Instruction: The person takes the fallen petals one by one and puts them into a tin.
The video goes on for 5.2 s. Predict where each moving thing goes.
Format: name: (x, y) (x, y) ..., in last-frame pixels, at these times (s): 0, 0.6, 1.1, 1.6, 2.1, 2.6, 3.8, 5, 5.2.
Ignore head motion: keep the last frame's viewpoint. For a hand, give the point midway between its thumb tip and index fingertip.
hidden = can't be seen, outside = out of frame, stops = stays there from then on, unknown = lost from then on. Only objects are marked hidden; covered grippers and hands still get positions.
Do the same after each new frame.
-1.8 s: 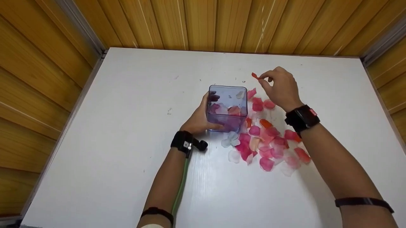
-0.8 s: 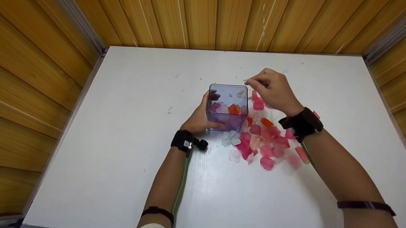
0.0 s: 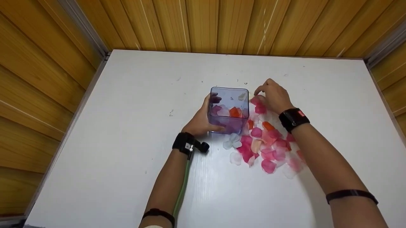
pink petal: (256, 100) (244, 92) (231, 102) hidden hidden hidden hidden hidden hidden
pale yellow petal: (244, 97) (244, 97) (244, 97) (244, 97) (246, 97) (256, 80) hidden hidden hidden
rose pink petal: (271, 106) (271, 106) (271, 106) (271, 106) (271, 106) (271, 106) (271, 106) (243, 100) (232, 106)
right hand: (259, 97) (253, 89) (238, 97) (252, 86) (258, 98) (266, 84) (276, 97) (252, 97) (240, 103)

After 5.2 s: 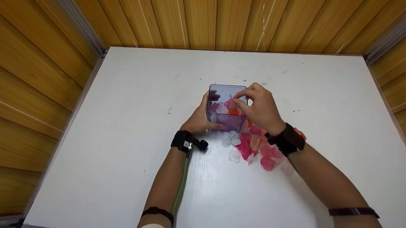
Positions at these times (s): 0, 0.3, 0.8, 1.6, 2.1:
pale pink petal: hidden hidden (268, 104) (264, 85) (223, 107)
right hand: (239, 101) (248, 95) (276, 100) (272, 88) (234, 106)

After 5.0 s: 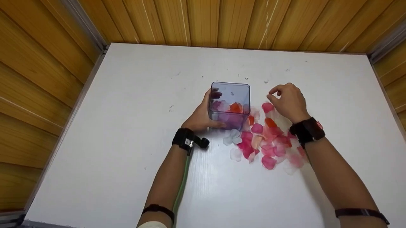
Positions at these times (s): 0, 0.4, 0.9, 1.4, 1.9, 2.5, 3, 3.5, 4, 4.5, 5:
hot pink petal: (268, 107) (266, 107) (265, 110) (267, 108) (267, 105) (244, 99) hidden hidden hidden hidden hidden
white petal: hidden hidden hidden hidden hidden hidden hidden (263, 106) (262, 107) (262, 104) (261, 97)
right hand: (272, 98) (275, 109) (272, 112) (272, 112) (275, 107) (252, 100) (249, 103) (270, 102) (269, 107) (270, 102) (269, 97)

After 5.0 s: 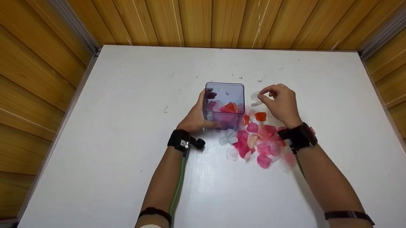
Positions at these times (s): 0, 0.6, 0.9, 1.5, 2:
white petal: (256, 96) (255, 96) (248, 90) hidden hidden
right hand: (263, 96) (261, 98) (253, 91) (242, 99) (267, 101)

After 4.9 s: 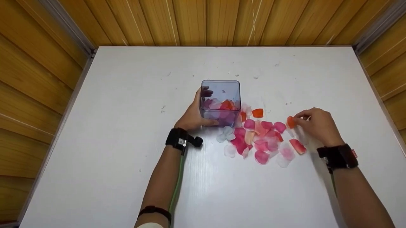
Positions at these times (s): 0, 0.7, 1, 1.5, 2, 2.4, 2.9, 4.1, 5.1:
orange petal: (291, 122) (247, 95) (235, 102) (228, 105) stops
pinkish white petal: hidden hidden (302, 138) (302, 138) (302, 138) (301, 137) (268, 106) hidden hidden
magenta pink petal: (280, 127) (280, 127) (280, 127) (280, 127) (280, 127) (280, 127) (280, 127) (280, 127) (277, 120)
right hand: (297, 122) (253, 94) (238, 96) (273, 98) (305, 137) (307, 137) (277, 105) (283, 109) (284, 122)

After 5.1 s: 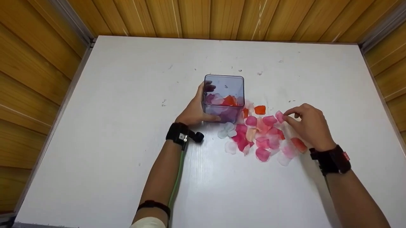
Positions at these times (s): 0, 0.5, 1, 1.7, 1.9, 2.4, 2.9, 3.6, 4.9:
magenta pink petal: (280, 117) (253, 92) (227, 100) stops
white petal: (294, 128) (294, 128) (294, 128) (294, 128) (294, 128) (293, 127) (262, 96) hidden hidden
right hand: (287, 119) (261, 93) (242, 94) (297, 126) (300, 133) (298, 129) (267, 100) (248, 94) (301, 145)

